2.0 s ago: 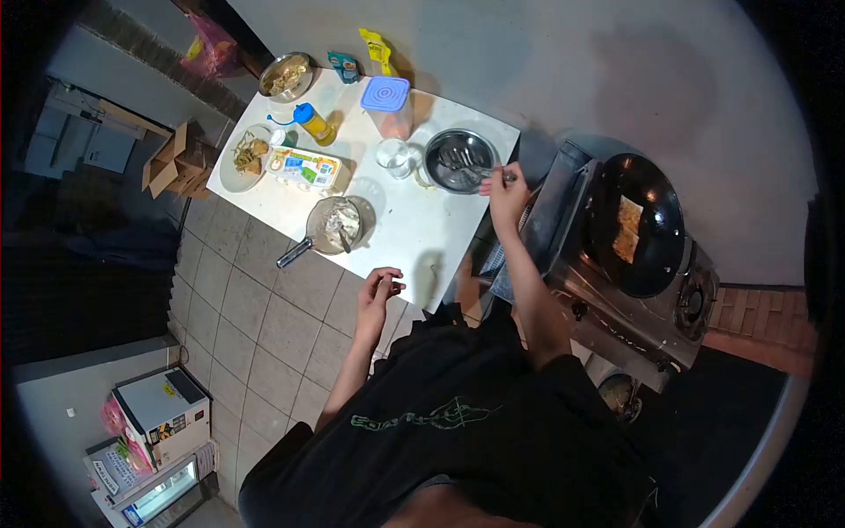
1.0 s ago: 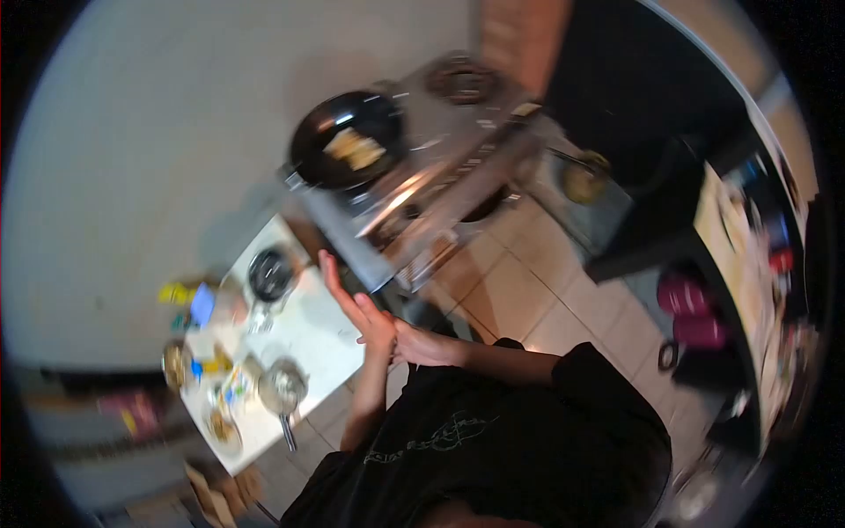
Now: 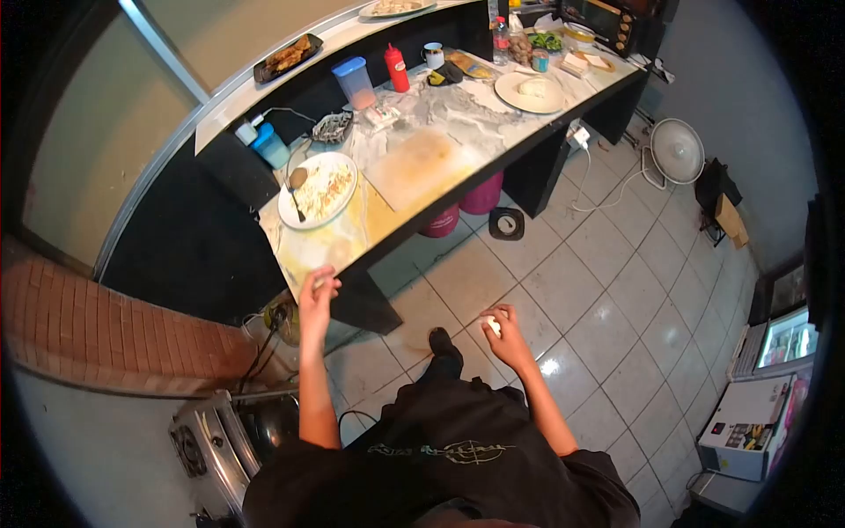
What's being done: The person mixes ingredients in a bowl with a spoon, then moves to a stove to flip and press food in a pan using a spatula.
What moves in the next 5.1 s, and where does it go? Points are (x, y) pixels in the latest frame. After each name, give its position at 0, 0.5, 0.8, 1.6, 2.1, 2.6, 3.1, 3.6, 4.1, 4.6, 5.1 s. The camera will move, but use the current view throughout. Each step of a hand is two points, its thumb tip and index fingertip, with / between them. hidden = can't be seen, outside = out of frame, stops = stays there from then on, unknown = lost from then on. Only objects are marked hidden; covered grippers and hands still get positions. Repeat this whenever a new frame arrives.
black square bowl with spoon: (331, 128) (331, 128) (331, 128) (331, 128) (331, 128) (331, 128) (359, 141) (434, 98) (477, 96) stops
black smartphone: hidden hidden (313, 126) (335, 111) (329, 124) stops
left hand: (329, 277)/(332, 269) (307, 130)/(301, 138) (311, 127)/(308, 139) (332, 124)/(323, 116) (328, 134)/(316, 123) (324, 121)/(334, 141) (326, 127)/(339, 140) (391, 105)/(407, 116) (446, 96)/(447, 105) (431, 178)/(412, 144) (414, 191)/(388, 162)
right hand: (485, 326)/(485, 313) (491, 202)/(492, 196) (490, 143)/(488, 138) (423, 116)/(415, 105) (430, 119)/(423, 109) (405, 112)/(405, 109) (376, 123)/(389, 121) (452, 82)/(457, 93) (496, 91)/(493, 101) (503, 105)/(502, 112) (477, 140)/(480, 144)

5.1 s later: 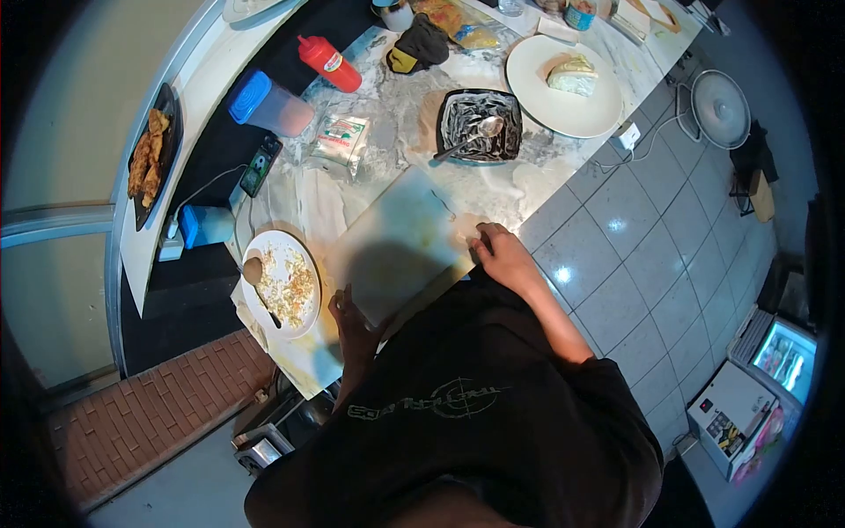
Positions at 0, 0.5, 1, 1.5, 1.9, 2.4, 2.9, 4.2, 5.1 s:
white plastic cutting board: (399, 243) (386, 206) (379, 199) (379, 199) (379, 199) (379, 199) (379, 199) hidden hidden
left hand: (393, 317)/(350, 283) (386, 276)/(348, 248) (414, 137)/(421, 126) (409, 134)/(412, 126) (484, 263)/(459, 217) (478, 455)/(498, 443) (498, 482)/(517, 480) outside outside
right hand: (477, 240)/(483, 228) (475, 205)/(474, 193) (524, 131)/(521, 121) (537, 138)/(540, 128) (503, 211)/(459, 193) (500, 362)/(518, 318) (466, 504)/(500, 495) outside outside

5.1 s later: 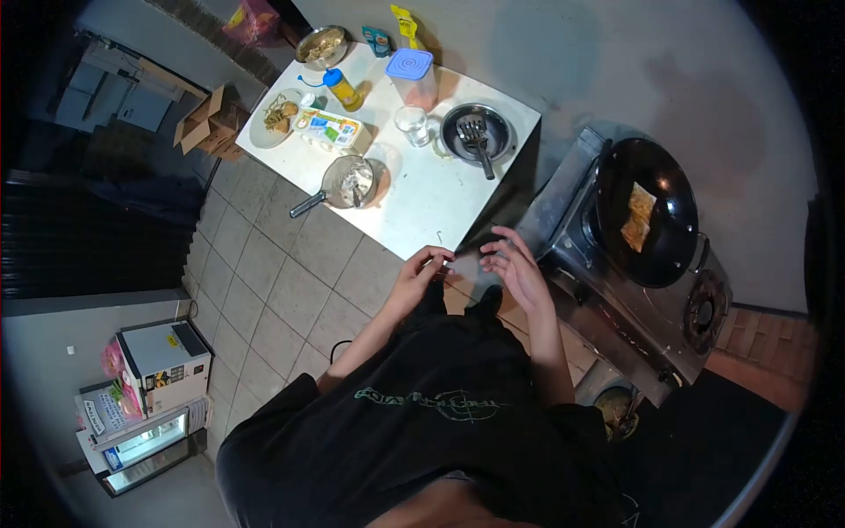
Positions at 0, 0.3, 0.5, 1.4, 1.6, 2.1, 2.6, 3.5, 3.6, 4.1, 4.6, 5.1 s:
slotted metal spatula: (478, 144) (478, 144) (476, 141) (484, 121) (483, 138) (582, 215) (646, 300) (689, 246) (691, 247) (691, 225) (690, 213) (685, 225)
left hand: (441, 257)/(452, 257) (387, 208)/(399, 211) (371, 190)/(383, 192) (374, 172)/(386, 175) (385, 177)/(398, 180) (477, 244)/(486, 245) (528, 287)/(536, 285) (574, 193)/(579, 194) (575, 190)/(580, 191) (589, 178)/(593, 177) (590, 184)/(593, 171) (605, 197)/(606, 166)
right hand: (503, 243)/(497, 228) (474, 190)/(501, 183) (472, 168)/(499, 163) (499, 141)/(490, 148) (523, 162)/(506, 171) (642, 307)/(627, 276) (681, 381)/(672, 362) (717, 327)/(706, 311) (720, 328)/(708, 311) (728, 297)/(713, 286) (722, 274)/(708, 273) (716, 279)/(706, 268)

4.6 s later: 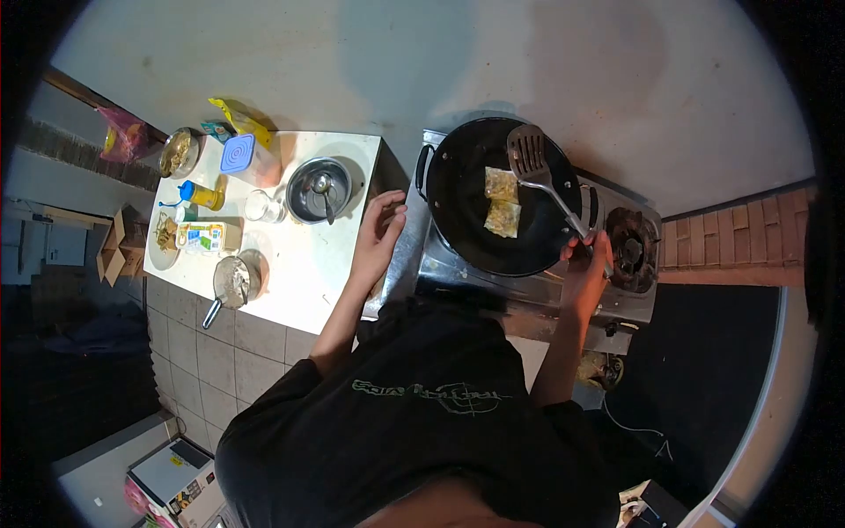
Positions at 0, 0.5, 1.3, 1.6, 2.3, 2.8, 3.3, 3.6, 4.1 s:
slotted metal spatula: (544, 182) (547, 197) (548, 207) (553, 210) (543, 221) (538, 217) (542, 220) (549, 219) (571, 216)
left hand: (403, 216)/(405, 199) (422, 223)/(414, 188) (429, 219)/(422, 186) (430, 218)/(425, 188) (432, 219)/(428, 192) stops
right hand: (605, 236)/(588, 242) (604, 241)/(587, 233) (602, 243)/(585, 241) (605, 248)/(589, 246) (597, 258)/(581, 255) (591, 251)/(574, 251) (595, 254)/(578, 252) (597, 255)/(580, 252) (598, 210)/(599, 211)

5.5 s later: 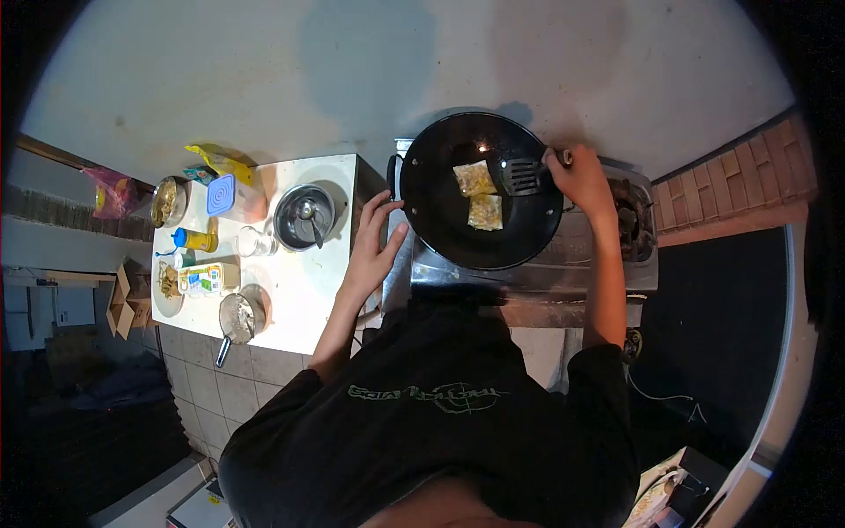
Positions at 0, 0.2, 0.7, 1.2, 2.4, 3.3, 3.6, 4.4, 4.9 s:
slotted metal spatula: (533, 173) (526, 160) (527, 170) (523, 165) (508, 170) (540, 170) (532, 187) (504, 219) (486, 227)
square fried pastry: (473, 178) (473, 178) (473, 178) (473, 178) (466, 179) (471, 180) (471, 180) (489, 186) (495, 191)
square fried pastry: (486, 211) (486, 211) (486, 211) (486, 211) (486, 211) (486, 211) (488, 211) (461, 208) (460, 195)
right hand: (551, 152)/(555, 153) (554, 149)/(553, 150) (552, 153)/(551, 156) (552, 155)/(550, 157) (541, 151)/(538, 158) (563, 140)/(563, 147) (550, 145)/(552, 156) (547, 190)/(541, 205) (513, 230)/(516, 239)

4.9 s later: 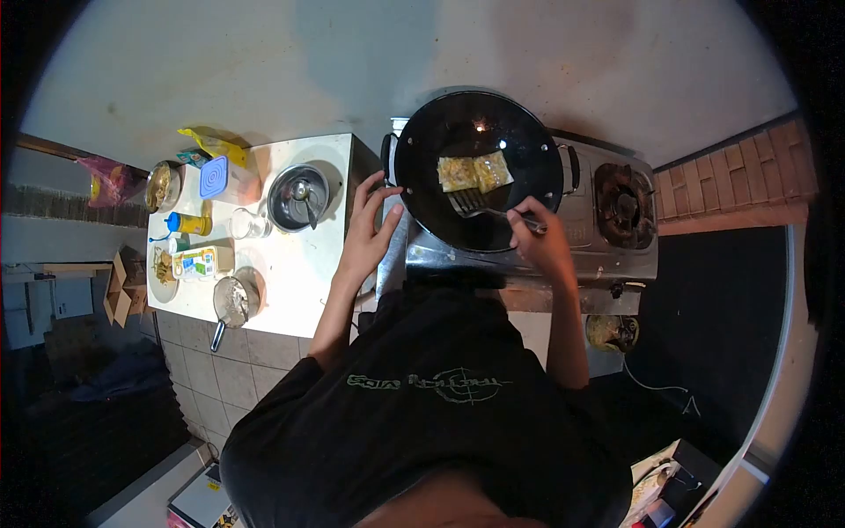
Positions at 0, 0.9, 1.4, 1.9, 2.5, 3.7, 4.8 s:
slotted metal spatula: (483, 207) (493, 216) (502, 194) (500, 193) (527, 158) (542, 162) (529, 158)
right hand: (511, 212)/(515, 221) (534, 209)/(532, 221) (550, 207)/(542, 208) (554, 205)/(544, 197) (581, 201)/(569, 184) (588, 208)/(579, 190) (578, 206)/(570, 188)

